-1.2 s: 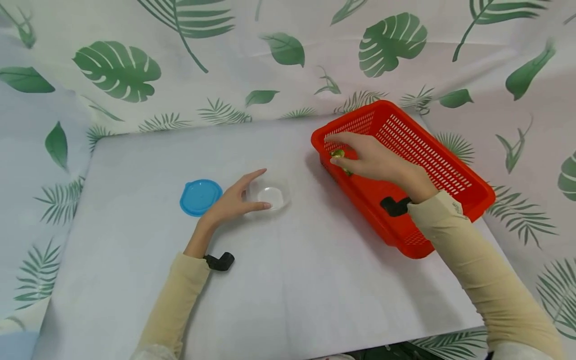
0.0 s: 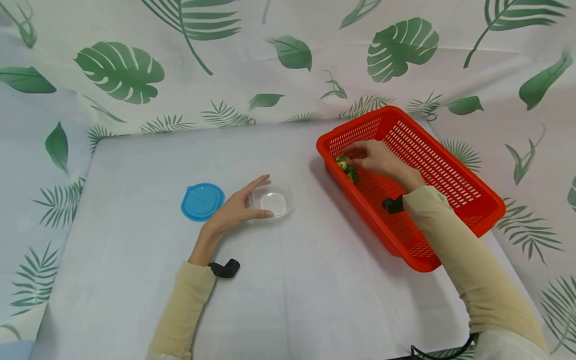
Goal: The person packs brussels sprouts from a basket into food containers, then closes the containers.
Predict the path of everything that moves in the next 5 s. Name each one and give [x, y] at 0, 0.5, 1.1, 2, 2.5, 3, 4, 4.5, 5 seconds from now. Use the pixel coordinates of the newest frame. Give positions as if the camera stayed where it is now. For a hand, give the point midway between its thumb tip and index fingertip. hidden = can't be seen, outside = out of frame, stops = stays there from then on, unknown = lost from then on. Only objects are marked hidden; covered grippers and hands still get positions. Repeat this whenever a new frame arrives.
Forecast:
green brussels sprout: hidden hidden [352, 157] [351, 154] [338, 154] [320, 154] [282, 169] [268, 179] [260, 187]
right hand: [356, 158] [356, 159] [361, 157] [359, 154] [346, 154] [328, 155] [290, 168] [277, 178] [268, 187]

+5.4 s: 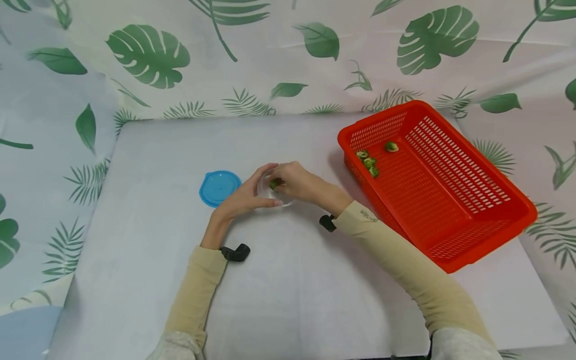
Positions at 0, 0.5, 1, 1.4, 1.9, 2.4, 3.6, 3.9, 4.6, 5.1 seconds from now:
right hand: [282, 187] [278, 186] [279, 187] [281, 188] [288, 182] [300, 175] [367, 156] [378, 158] [377, 163] [376, 165]

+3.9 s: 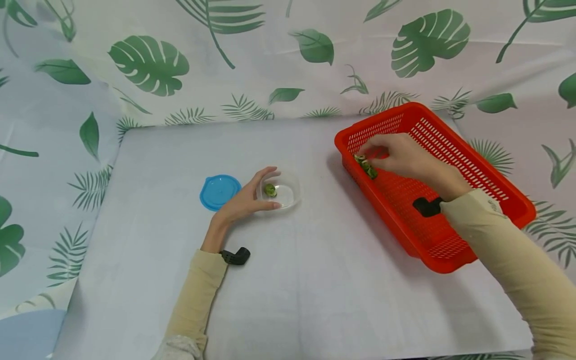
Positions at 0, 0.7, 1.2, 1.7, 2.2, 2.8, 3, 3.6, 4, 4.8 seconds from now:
green brussels sprout: [366, 166] [366, 166] [366, 165] [366, 166] [364, 163] [361, 157] [360, 156] [356, 152] [339, 152] [316, 155]
right hand: [375, 159] [374, 164] [373, 167] [374, 166] [372, 163] [369, 156] [367, 154] [363, 151] [348, 151] [326, 153]

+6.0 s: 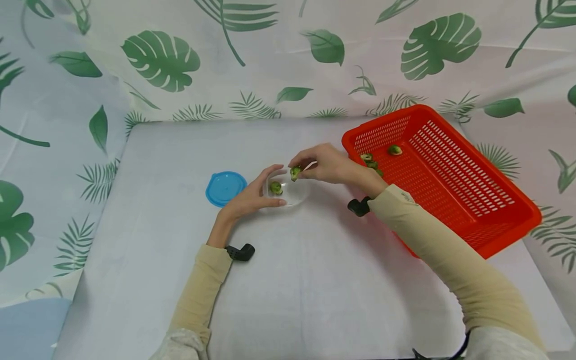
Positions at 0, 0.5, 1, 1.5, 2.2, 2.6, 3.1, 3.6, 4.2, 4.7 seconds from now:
green brussels sprout: [295, 173] [289, 180] [286, 184] stops
right hand: [304, 174] [296, 182] [293, 185] [293, 185] [293, 185] [291, 188] [303, 177] [323, 171] [357, 159] [374, 157]

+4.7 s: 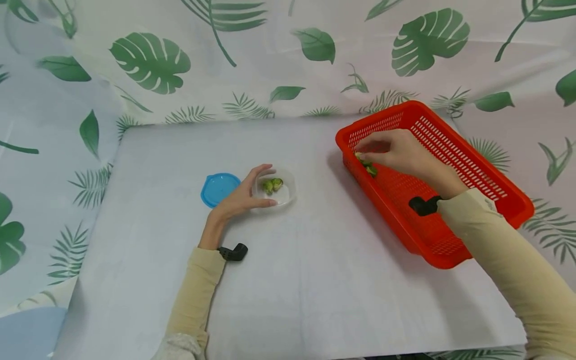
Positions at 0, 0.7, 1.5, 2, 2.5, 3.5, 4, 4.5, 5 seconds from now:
green brussels sprout: [372, 171] [372, 171] [370, 169] [373, 169] [377, 164] [374, 150] [363, 148] [342, 149] [320, 153]
right hand: [367, 154] [382, 165] [380, 169] [383, 169] [386, 166] [383, 150] [372, 147] [350, 149] [330, 152]

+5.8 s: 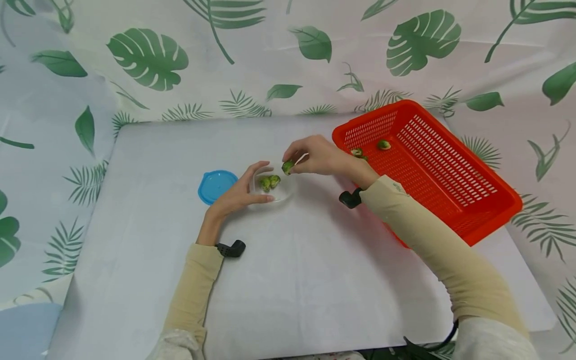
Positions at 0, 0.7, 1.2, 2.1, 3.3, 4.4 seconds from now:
green brussels sprout: [288, 167] [271, 181] [266, 189] [262, 193] stops
right hand: [297, 167] [282, 180] [276, 191] [271, 196] [297, 176] [357, 151]

